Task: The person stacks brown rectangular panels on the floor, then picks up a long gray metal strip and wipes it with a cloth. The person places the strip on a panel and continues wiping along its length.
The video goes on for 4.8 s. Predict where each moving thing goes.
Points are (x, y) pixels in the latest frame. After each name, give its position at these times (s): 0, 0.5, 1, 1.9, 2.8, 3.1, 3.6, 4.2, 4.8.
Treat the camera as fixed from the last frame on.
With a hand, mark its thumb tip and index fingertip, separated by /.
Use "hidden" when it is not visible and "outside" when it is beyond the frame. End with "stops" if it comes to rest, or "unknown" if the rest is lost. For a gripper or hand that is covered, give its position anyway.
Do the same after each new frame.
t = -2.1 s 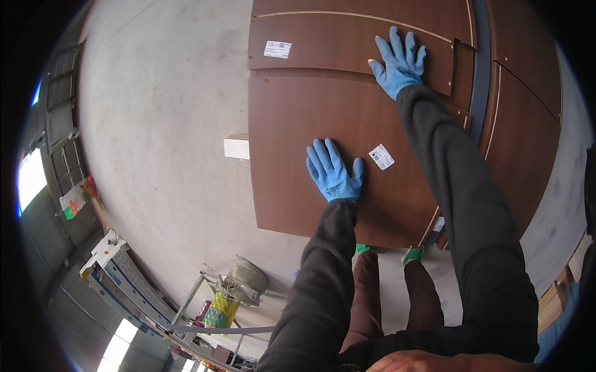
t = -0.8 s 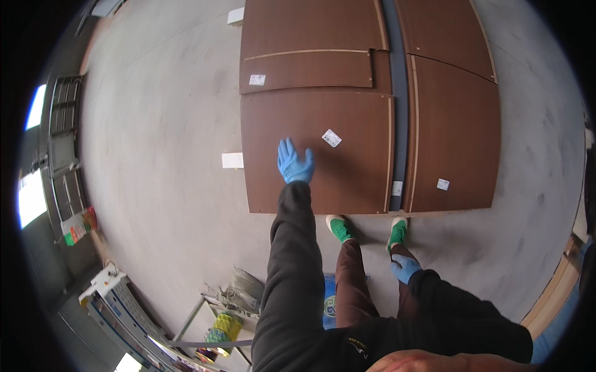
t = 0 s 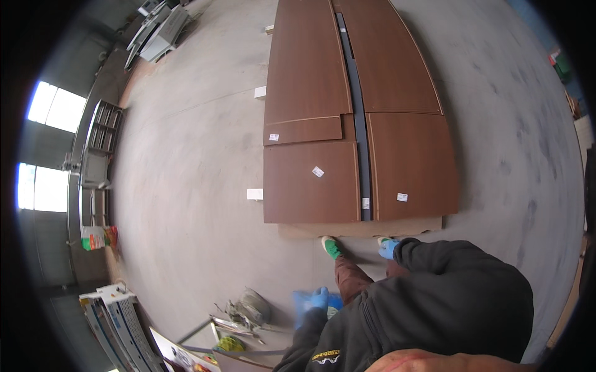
left hand: (327, 288)/(326, 288) (366, 301)/(366, 300) (382, 356)/(386, 352) (276, 328)/(278, 323) (177, 328)/(181, 328) (158, 329)/(163, 331) (162, 354)/(167, 362) (180, 362)/(185, 370) (172, 364)/(178, 367)
right hand: (379, 253)/(381, 252) (431, 225)/(434, 222) (357, 283)/(356, 278) (298, 226)/(304, 223) (201, 261)/(204, 258) (174, 249)/(177, 245) (153, 287)/(156, 284) (136, 284)/(137, 281) (150, 325)/(152, 324)

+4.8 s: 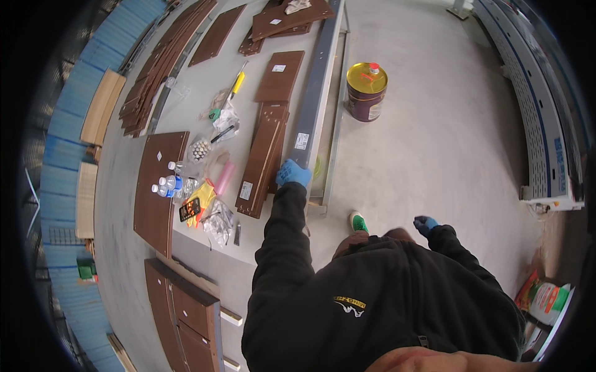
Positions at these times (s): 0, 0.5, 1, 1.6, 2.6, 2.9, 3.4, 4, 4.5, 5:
long gray strip: (325, 42) (355, 20) (371, 34) (370, 48) (123, 263) (110, 284) (102, 271) (91, 223) (93, 193) (105, 174)
left hand: (307, 169)/(293, 165) (347, 175)/(330, 171) (394, 169)/(382, 177) (376, 224)/(364, 224) (262, 348)/(251, 350) (241, 354)/(231, 355) (198, 339)/(193, 337) (157, 303)/(155, 302) (129, 267)/(127, 265) (110, 215)/(108, 212)
right hand: (413, 223)/(414, 220) (384, 97)/(380, 102) (370, 44)/(360, 48) (369, 38)/(352, 43) (128, 337)/(115, 326) (125, 340)/(117, 330) (111, 309)/(104, 302) (93, 252)/(91, 246) (89, 224)/(87, 216) (82, 199)/(79, 190)

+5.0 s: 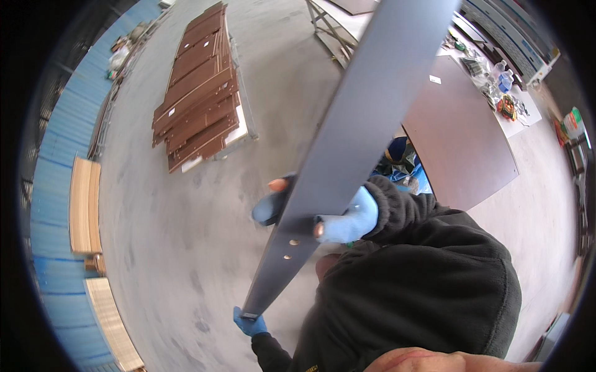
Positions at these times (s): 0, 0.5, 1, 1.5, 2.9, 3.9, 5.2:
long gray strip: (368, 107) (385, 96) (413, 80) (401, 58) (400, 66) (398, 55) (400, 76)
large brown panel: (456, 135) (456, 135) (456, 135) (456, 135) (456, 135) (456, 135) (433, 149)
left hand: (251, 307)/(236, 307) (162, 162)/(151, 147) (232, 50)/(237, 37) (278, 27)/(280, 21) (328, 4)/(335, 1) (347, 8)/(359, 6) (359, 28)/(376, 27)
right hand: (318, 233)/(284, 181) (299, 94)/(303, 55) (366, 56)/(378, 52) (360, 27)/(372, 26) (381, 40)/(385, 43) (379, 38)/(374, 39) (380, 131)/(368, 133)

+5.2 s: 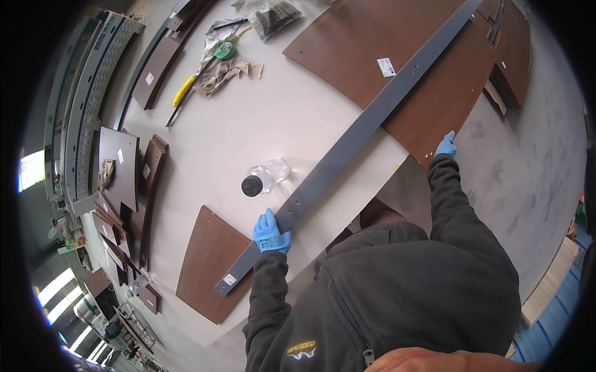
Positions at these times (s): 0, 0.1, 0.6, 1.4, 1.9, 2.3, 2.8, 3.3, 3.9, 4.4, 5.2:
long gray strip: (363, 128) (361, 127) (362, 118) (368, 131) (376, 128) (377, 122) stops
beige wiping cloth: outside outside outside outside (313, 14) (317, 18) (363, 46) (406, 82) (405, 91) (402, 92) (397, 86)
large brown panel: (405, 65) (404, 64) (390, 67) (371, 95) stops
left hand: (287, 232)/(267, 208) (285, 232)/(265, 209) (268, 247)/(251, 228) (349, 191)/(328, 173) (360, 152)/(332, 144) (361, 150)/(332, 140) stops
right hand: (451, 130)/(442, 142) (450, 129)/(441, 140) (424, 151)/(420, 154) (397, 73)/(399, 73) (327, 21)/(322, 18) (321, 24)/(316, 17) outside (410, 102)/(403, 92) (420, 78)/(424, 60) (410, 75)/(411, 66) (396, 106)/(396, 92)

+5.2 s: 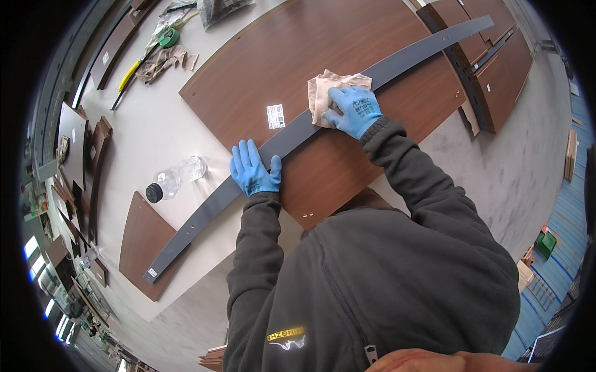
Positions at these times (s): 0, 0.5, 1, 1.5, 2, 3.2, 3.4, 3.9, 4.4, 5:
long gray strip: (303, 127) (302, 128) (302, 129) (296, 142) (348, 99) (357, 98) (351, 103) (349, 104) (345, 104) (341, 105)
beige wiping cloth: (333, 93) (391, 55) (321, 97) (307, 112) (422, 34) (473, 15) (466, 17) (475, 13) stops
left hand: (277, 155)/(250, 141) (276, 156)/(250, 142) (285, 160)/(250, 142) (257, 190)/(227, 173) (245, 198)/(219, 183) (334, 111)/(300, 92) (333, 113)/(300, 92) (330, 114)/(297, 95) unknown
right hand: (326, 115)/(332, 99) (369, 54)/(375, 51) (298, 127)/(293, 98) (289, 141)/(282, 117) (409, 32)/(412, 30) (465, 14)/(466, 13) (460, 16)/(462, 14) (470, 12)/(472, 13) (474, 14)/(475, 18) (479, 13)/(475, 18)

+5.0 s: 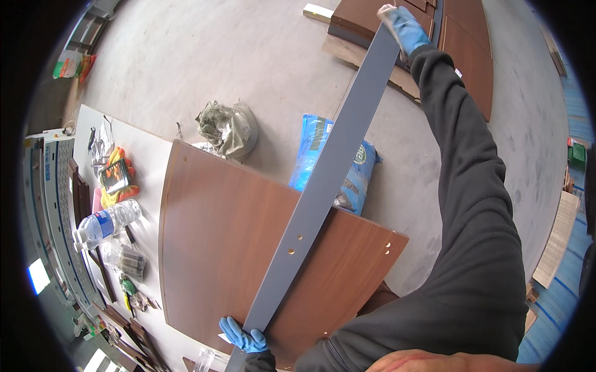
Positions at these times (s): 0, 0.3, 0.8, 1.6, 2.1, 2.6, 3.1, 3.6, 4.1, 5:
long gray strip: (271, 293) (269, 295) (269, 294) (270, 294) (269, 296) (271, 285) (274, 280) (271, 285) (258, 312) (254, 315)
beige wiping cloth: (389, 16) (389, 16) (421, 27) (382, 11) (409, 50) (357, 75) (350, 94) (313, 178) (268, 275) (242, 344)
left hand: (255, 329)/(228, 319) (255, 330)/(228, 320) (255, 329)/(228, 319) (255, 329)/(228, 319) (254, 329)/(228, 320) (255, 327)/(229, 317) (257, 325)/(229, 316) (268, 322)/(236, 316) (252, 345)/(227, 345) (256, 334)/(229, 329)
right hand: (386, 9)/(386, 22) (371, 17)/(381, 23) (368, 34)/(372, 23) (370, 6)/(372, 14) (424, 29)/(407, 33) (353, 77)/(362, 62) (339, 118)/(345, 102) (306, 190)/(307, 175) (272, 282)/(267, 266) (240, 307)/(227, 287)

